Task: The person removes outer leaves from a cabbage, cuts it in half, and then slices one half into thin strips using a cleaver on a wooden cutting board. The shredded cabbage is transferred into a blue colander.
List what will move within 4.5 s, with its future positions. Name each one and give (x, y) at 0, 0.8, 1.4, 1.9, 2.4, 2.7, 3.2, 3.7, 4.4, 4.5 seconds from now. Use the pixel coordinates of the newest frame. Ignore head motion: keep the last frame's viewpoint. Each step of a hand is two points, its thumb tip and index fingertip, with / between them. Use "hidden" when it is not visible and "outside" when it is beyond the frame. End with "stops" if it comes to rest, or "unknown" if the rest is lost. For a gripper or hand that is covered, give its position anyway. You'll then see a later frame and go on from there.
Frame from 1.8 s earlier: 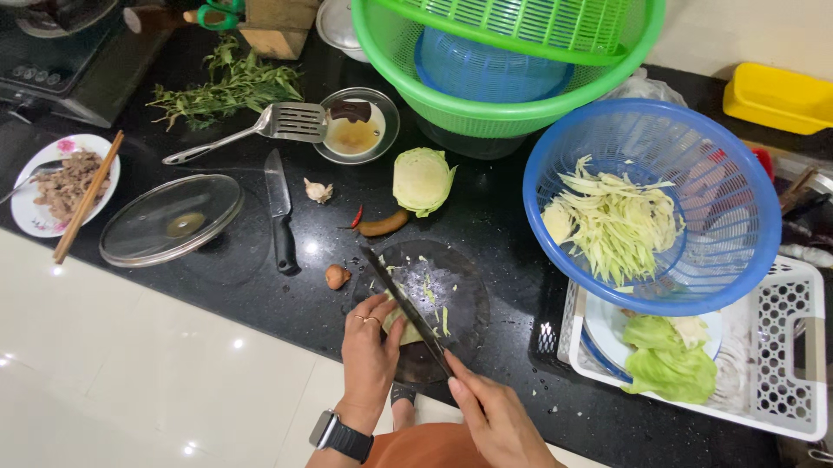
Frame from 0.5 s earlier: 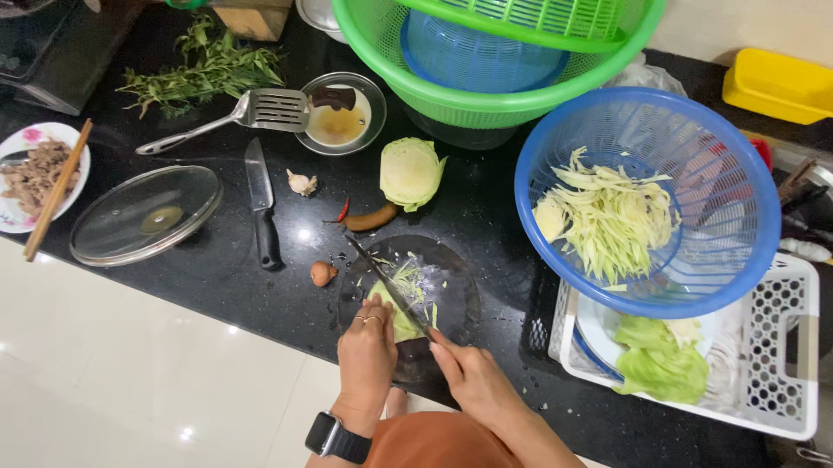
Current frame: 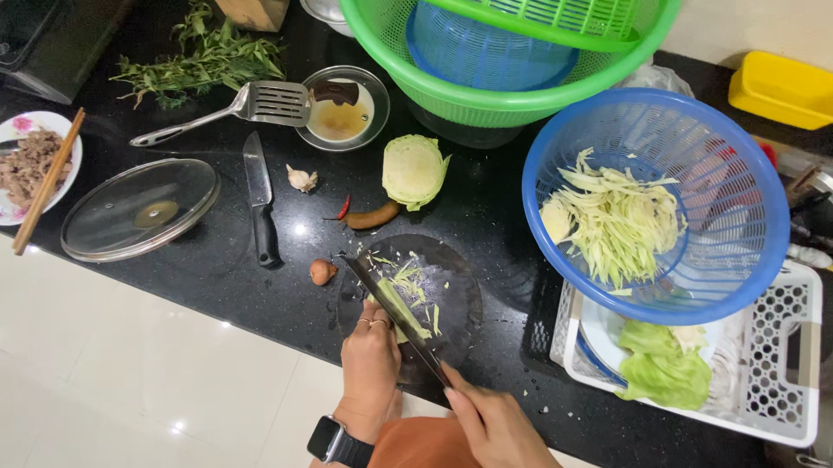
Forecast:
large dark cleaver: (400, 319) (394, 309) (414, 326) (422, 334) (422, 324) (426, 325) (433, 321) (436, 319) (419, 315) (421, 324)
cabbage wedge: (394, 319) (395, 322) (399, 322) (398, 321) (397, 318) (391, 320) (383, 322) (382, 333) (394, 323) (396, 322)
left hand: (389, 323)/(386, 318) (384, 320)/(386, 308) (388, 330)/(391, 316) (389, 325)/(392, 315) (386, 318)/(385, 309) (409, 334)/(376, 300) (376, 341)/(362, 294) (350, 344)/(373, 304) (389, 328)/(377, 312) (390, 327)/(380, 312)
right hand: (454, 392)/(445, 365) (436, 372)/(435, 342) (448, 403)/(466, 375) (468, 422)/(477, 390) (460, 382)/(470, 358) (477, 387)/(486, 364) (481, 383)/(488, 364) (483, 384)/(485, 359) (469, 382)/(472, 373) (465, 385)/(468, 374)

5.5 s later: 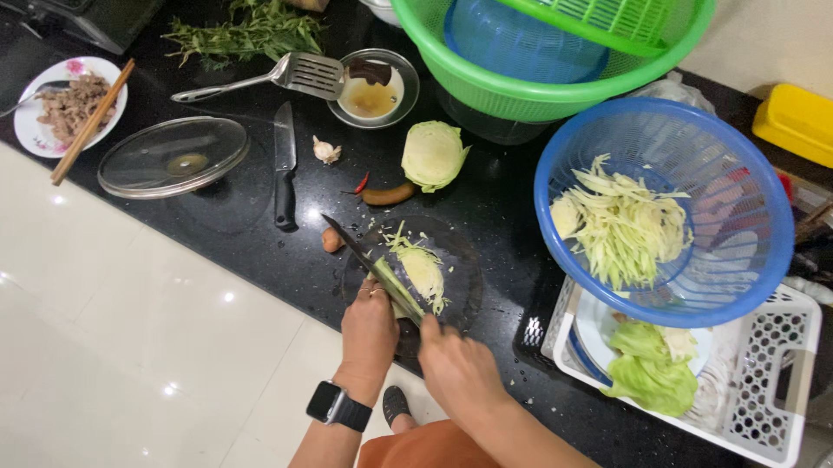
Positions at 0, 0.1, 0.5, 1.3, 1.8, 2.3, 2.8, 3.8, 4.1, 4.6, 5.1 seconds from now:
large dark cleaver: (380, 274) (391, 287) (392, 285) (409, 292) (422, 316) (403, 294) (396, 284) (435, 300) (441, 293) (455, 283) (433, 289)
left hand: (383, 305)/(383, 294) (384, 304)/(385, 293) (390, 310)/(390, 295) (392, 304)/(393, 296) (384, 309)/(389, 292) (385, 305)/(388, 296) (384, 297)/(386, 289) (354, 260)/(348, 253) (365, 235)/(371, 218) (396, 241)/(397, 235) (398, 298)/(378, 273)
right hand: (434, 352)/(437, 332) (446, 365)/(450, 343) (448, 353)/(449, 333) (442, 343)/(446, 332) (469, 403)/(476, 376) (458, 380)/(460, 353) (443, 357)/(445, 330) (478, 375)/(487, 359) (480, 370)/(487, 350) (487, 356)/(494, 350) (474, 364)/(482, 355)

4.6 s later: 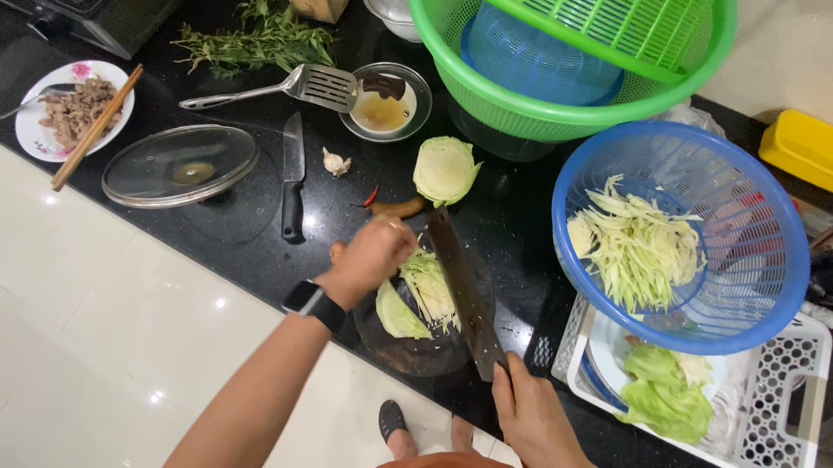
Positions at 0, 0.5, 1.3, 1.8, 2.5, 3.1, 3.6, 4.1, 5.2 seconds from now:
large dark cleaver: (466, 294) (445, 300) (438, 312) (427, 316) (395, 330) (384, 313) (383, 297) (410, 285) (475, 304)
cabbage wedge: (397, 313) (397, 313) (386, 321) (393, 324) (392, 327) (388, 326) (385, 329) (382, 313) hidden
pale cabbage core piece: hidden hidden hidden hidden hidden hidden (419, 317) (419, 317) (468, 284)
left hand: (408, 249)/(409, 243) (409, 308)/(390, 282) (388, 358)/(362, 285) (399, 332)/(374, 290) (391, 333)/(373, 305) (387, 337)/(372, 310) (393, 341)/(378, 320) (390, 321)/(364, 290) (477, 301)/(474, 275)
right hand: (498, 370)/(504, 364) (486, 379)/(493, 369) (479, 389)/(485, 391) (467, 393)/(476, 395) (448, 430)/(461, 404) (418, 440)/(441, 392) (431, 374)/(432, 359) (449, 355)/(458, 355) (498, 379)/(505, 369)

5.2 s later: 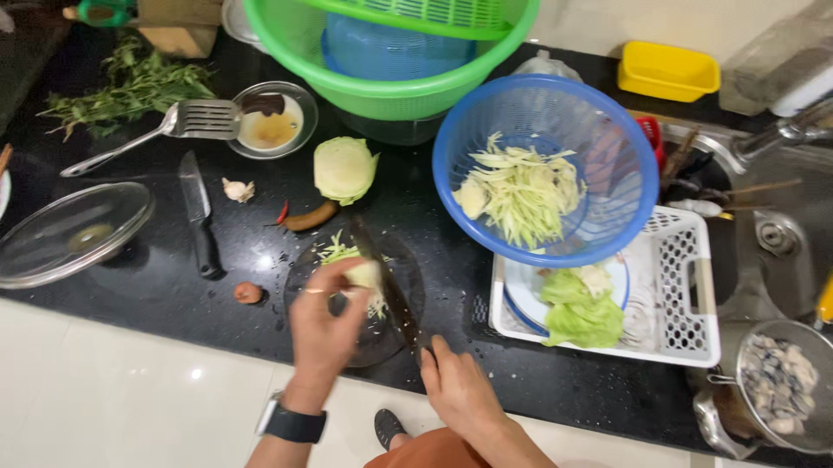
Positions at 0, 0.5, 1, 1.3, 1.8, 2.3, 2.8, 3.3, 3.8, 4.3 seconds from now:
large dark cleaver: (392, 292) (395, 290) (357, 305) (335, 299) (350, 331) (331, 317) (332, 313) (323, 300) (349, 323) (312, 297)
cabbage wedge: hidden (319, 314) (319, 314) (332, 310) (337, 317) (331, 312) (333, 310) (333, 315) stops
pale cabbage core piece: (364, 274) (457, 286) (539, 296) stops
left hand: (372, 287)/(363, 265) (547, 313)/(558, 303) (297, 322)/(291, 291) (323, 317)/(315, 301) (323, 333)/(317, 311) stops
right hand: (426, 354)/(436, 344) (435, 383)/(439, 373) (400, 365)/(407, 353) (381, 356)/(391, 349) (406, 385)/(414, 375) (402, 391)/(402, 358) (401, 383)/(402, 359) (381, 355)/(386, 343) (406, 375)/(411, 364) (375, 358)/(379, 342)

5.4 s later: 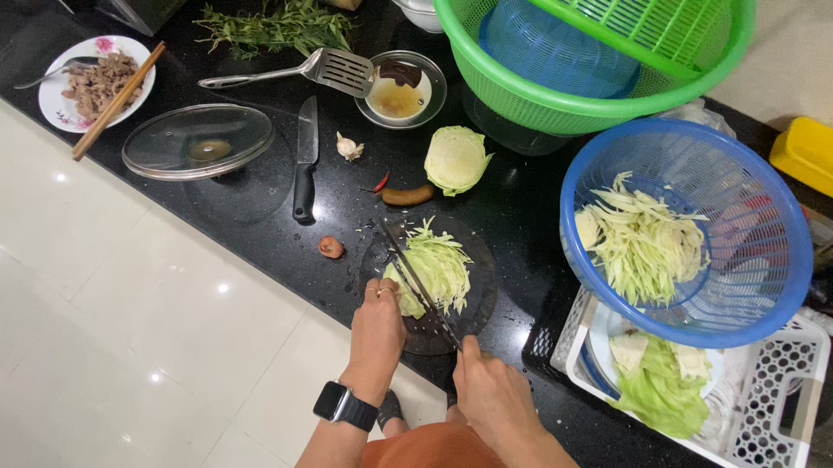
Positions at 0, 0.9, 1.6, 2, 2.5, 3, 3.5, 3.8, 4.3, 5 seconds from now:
large dark cleaver: (419, 283) (396, 276) (412, 308) (381, 265) (382, 261) (412, 284) (384, 269) (404, 291) (407, 285) (382, 267)
left hand: (387, 310)/(392, 289) (391, 308)/(393, 289) (387, 306)/(389, 290) (390, 306)/(391, 293) (392, 299)/(392, 291) (397, 295)/(395, 293) (390, 300)/(394, 295) (393, 299)/(397, 294) (393, 296)/(394, 293) (388, 306)/(392, 289)
right hand: (459, 360)/(469, 359) (442, 356)/(449, 336) (456, 376)/(464, 369) (429, 342)/(436, 327) (421, 325)/(427, 311) (453, 354)/(463, 354) (436, 344)/(444, 338) (441, 352)/(449, 345) (448, 350)/(458, 350) (427, 333)/(433, 326)

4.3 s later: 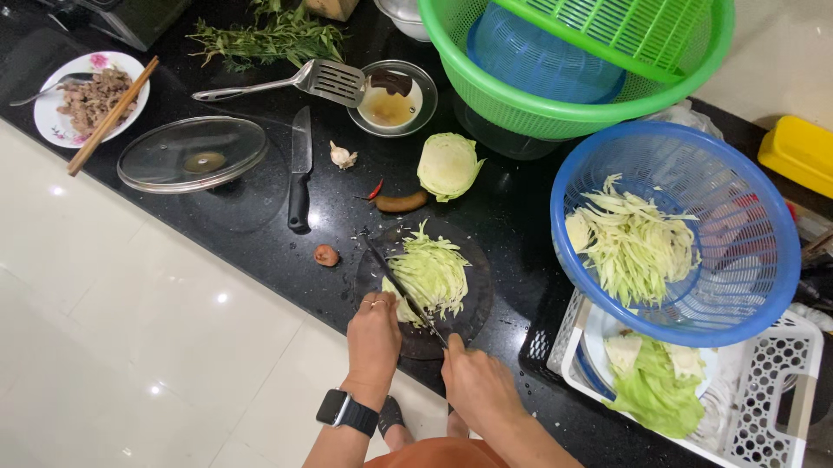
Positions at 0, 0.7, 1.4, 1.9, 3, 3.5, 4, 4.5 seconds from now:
large dark cleaver: (405, 291) (380, 274) (380, 280) (397, 298) (382, 283) (383, 291) stops
left hand: (391, 302)/(392, 300) (386, 313)/(390, 296) (386, 316)/(391, 310) (384, 316)/(387, 308) (386, 322)/(390, 316) (385, 323)/(388, 315) (385, 322)/(388, 320) (393, 319)/(393, 317)
right hand: (446, 356)/(457, 355) (425, 339)/(431, 332) (422, 344)/(429, 335) (444, 369)/(453, 355) (425, 353)/(433, 348) (424, 358)/(433, 350) (433, 358)/(442, 354) (431, 357)/(440, 352)

